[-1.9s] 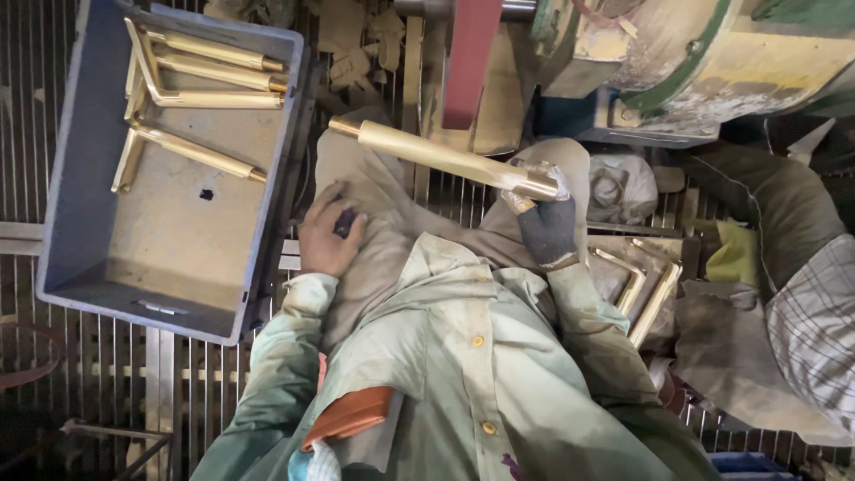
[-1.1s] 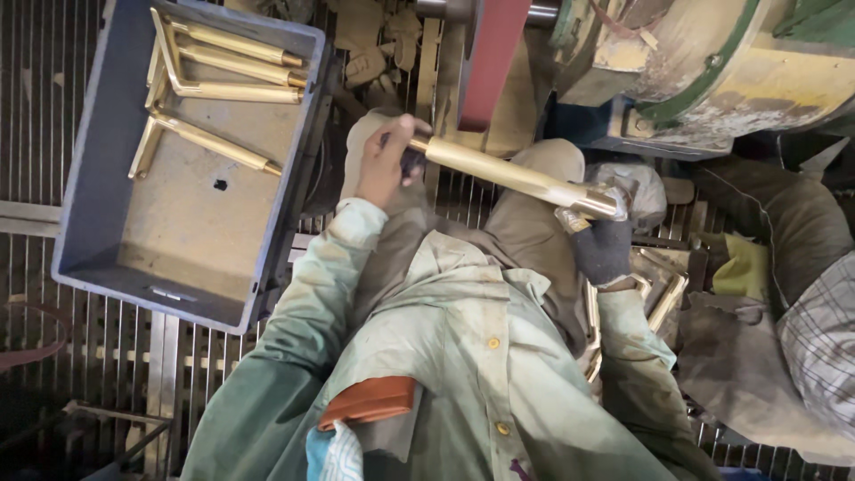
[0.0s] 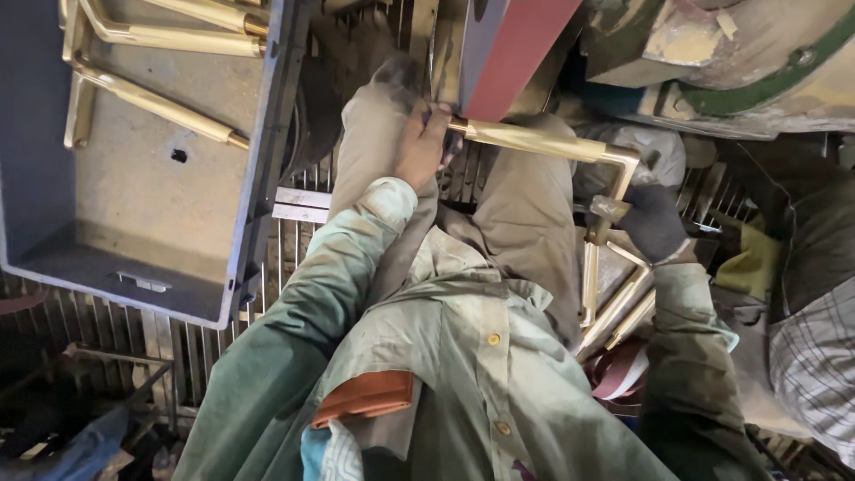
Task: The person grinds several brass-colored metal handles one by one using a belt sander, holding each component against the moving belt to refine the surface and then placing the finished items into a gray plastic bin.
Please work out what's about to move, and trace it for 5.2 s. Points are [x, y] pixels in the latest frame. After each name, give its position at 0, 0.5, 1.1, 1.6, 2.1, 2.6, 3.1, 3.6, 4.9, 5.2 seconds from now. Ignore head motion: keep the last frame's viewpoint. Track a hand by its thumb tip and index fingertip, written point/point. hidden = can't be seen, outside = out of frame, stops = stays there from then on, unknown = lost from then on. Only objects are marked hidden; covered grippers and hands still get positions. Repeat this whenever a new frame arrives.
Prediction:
L-shaped brass handle: [548, 143] [545, 144] [540, 135] [545, 142] [550, 138] [525, 133] [519, 138] [519, 128] [497, 137] [500, 136]
small dark cloth pad: [449, 142] [444, 141] [442, 135] [436, 135] [412, 122] [418, 126] [426, 121] [403, 125] [402, 125] [395, 129]
left hand: [444, 104]/[450, 115] [442, 105]/[444, 116] [436, 100]/[440, 113] [435, 102]/[441, 112] [441, 114]/[440, 104] [441, 118]/[440, 115] [445, 115]/[448, 123] [431, 119]/[429, 110] [430, 119]/[428, 121] [428, 132]/[419, 111]
right hand: [599, 207]/[603, 200] [604, 206]/[603, 184] [602, 180]/[604, 174] [609, 189]/[620, 151] [621, 179]/[641, 142] [588, 163]/[594, 141] [596, 130]/[582, 150] [584, 156]/[594, 128] [583, 142]/[571, 149] [568, 169]/[572, 143]

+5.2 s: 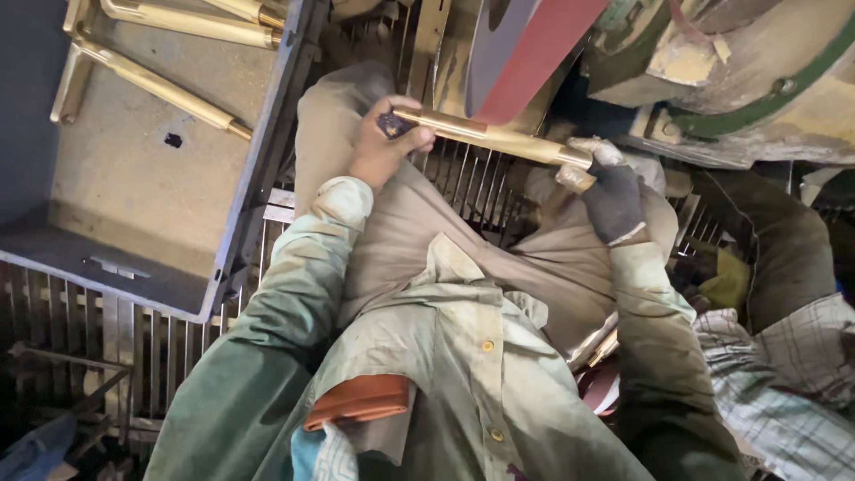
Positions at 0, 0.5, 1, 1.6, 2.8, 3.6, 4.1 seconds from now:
L-shaped brass handle: [500, 139] [487, 137] [486, 134] [477, 137] [461, 128] stops
small dark cloth pad: [393, 126] [391, 123] [380, 128] [376, 127] [362, 124] stops
left hand: [427, 130]/[418, 108] [424, 121]/[414, 117] [419, 137]/[402, 109] [412, 126]/[399, 113] [400, 124]/[381, 102] [394, 124]/[371, 96] [393, 114]/[373, 102]
right hand: [565, 175]/[570, 150] [560, 146]/[553, 149] [549, 164]/[561, 133] [554, 156]/[548, 161] [525, 157]/[532, 131] [521, 153]/[530, 130] [545, 126]/[527, 137]

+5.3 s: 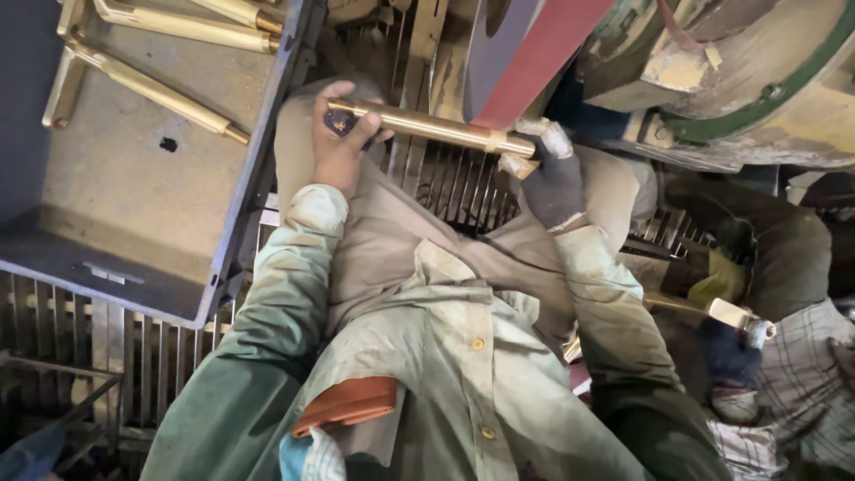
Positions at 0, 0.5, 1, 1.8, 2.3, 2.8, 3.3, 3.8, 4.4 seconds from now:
L-shaped brass handle: [438, 128] [442, 134] [432, 128] [432, 130] [425, 130] [438, 130] [455, 164] [479, 184] [493, 175]
small dark cloth pad: [339, 122] [341, 126] [332, 123] [332, 126] [326, 126] [336, 127] [376, 142] [422, 141] [458, 153]
left hand: [375, 115]/[351, 88] [375, 117]/[352, 99] [363, 114]/[340, 84] [365, 116]/[342, 88] [355, 114]/[334, 93] [361, 113]/[346, 97] [366, 98]/[374, 92] [416, 103]/[436, 112] [459, 118]/[473, 132]
right hand: [501, 161]/[515, 131] [516, 141]/[504, 144] [500, 159]/[522, 130] [512, 164]/[523, 135] [497, 159]/[515, 132] [535, 130]/[516, 137] [501, 243]/[486, 233] [477, 260]/[482, 260] [473, 258]/[462, 236]

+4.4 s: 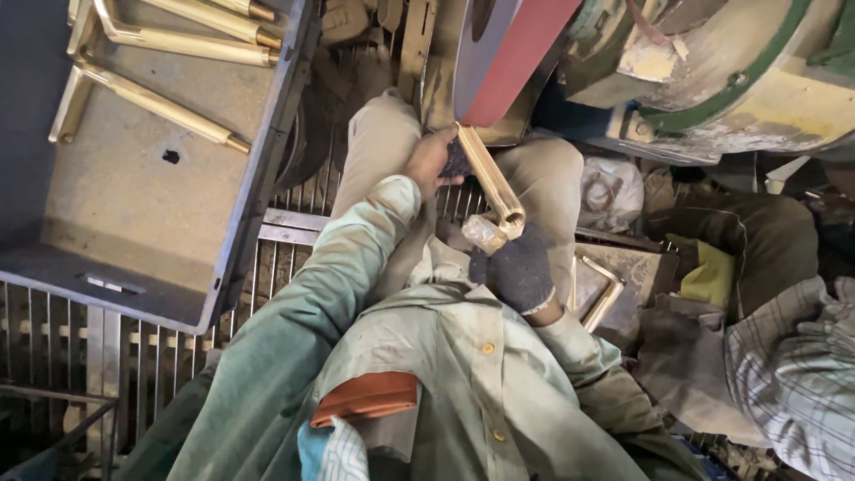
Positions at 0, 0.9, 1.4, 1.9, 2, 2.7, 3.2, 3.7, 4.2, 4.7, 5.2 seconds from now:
L-shaped brass handle: [489, 176] [463, 161] [473, 175] [479, 191] [476, 189] [465, 168] [475, 179] [478, 181] [471, 169] [480, 180] [500, 175]
left hand: [455, 127]/[469, 141] [438, 133]/[453, 141] [447, 131]/[462, 137] [449, 135]/[464, 143] [451, 131]/[467, 142] [443, 135]/[456, 145] [442, 137]/[461, 145] [443, 135]/[461, 145] [441, 132]/[458, 140] [448, 134]/[466, 141] [449, 133]/[463, 144]
right hand: [473, 252]/[461, 231] [445, 173]/[441, 186] [450, 215]/[460, 249] [476, 249]/[511, 235] [477, 236]/[507, 216] [459, 193]/[487, 184] [459, 200]/[489, 195] [461, 211]/[494, 219] [453, 188]/[477, 201] [461, 212]/[486, 229] [542, 202]/[491, 209]

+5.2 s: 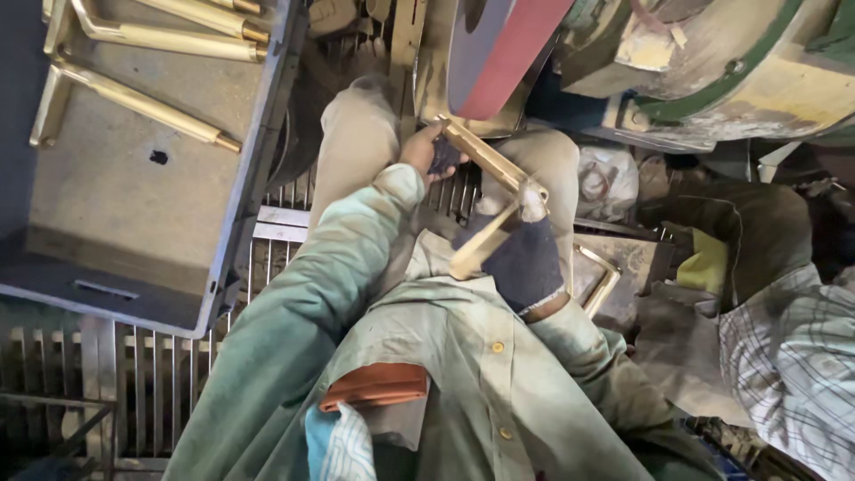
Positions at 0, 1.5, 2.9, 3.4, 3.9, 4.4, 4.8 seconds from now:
L-shaped brass handle: [492, 163] [472, 177] [460, 178] [458, 180] [453, 173] [469, 175] [492, 179]
right hand: [536, 189]/[484, 199] [447, 214]/[417, 210] [441, 201]/[419, 208] [444, 233]/[441, 230] [448, 203]/[453, 201] [467, 231]/[460, 239] [524, 261]/[524, 244]

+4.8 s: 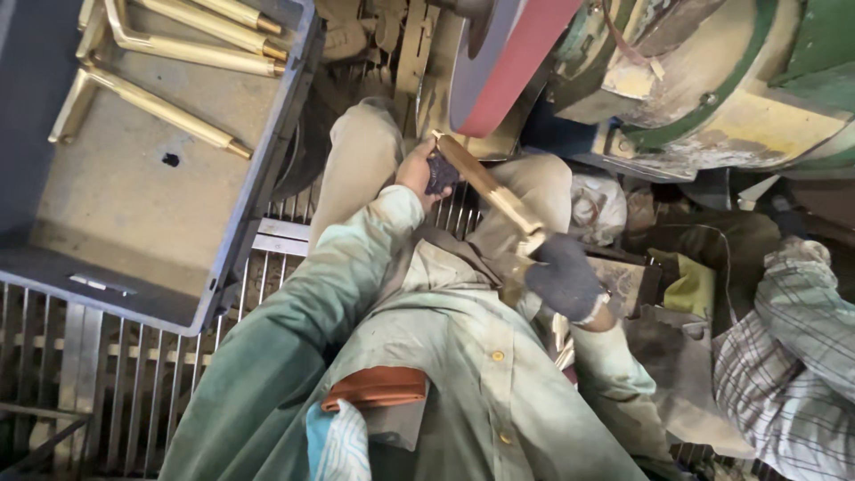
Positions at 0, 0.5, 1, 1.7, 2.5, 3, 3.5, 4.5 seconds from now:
L-shaped brass handle: [492, 188] [521, 196] [530, 171] [531, 170] [541, 206] [579, 243] [565, 238] [497, 215]
small dark cloth pad: [441, 172] [427, 171] [439, 158] [441, 158] [463, 223] [456, 211] [449, 201] [438, 162]
left hand: [430, 137]/[446, 147] [416, 130]/[439, 138] [439, 124]/[444, 119] [437, 125]/[439, 120] [507, 228]/[513, 203] [601, 313]/[642, 317] [459, 174]/[461, 172] [453, 178]/[452, 153]
right hand: [519, 263]/[520, 249] [593, 252]/[596, 225] [592, 215]/[591, 188] [622, 197]/[594, 198] [602, 196]/[571, 180] [553, 257]/[551, 243] [577, 273]/[564, 273] [522, 245]/[498, 248]

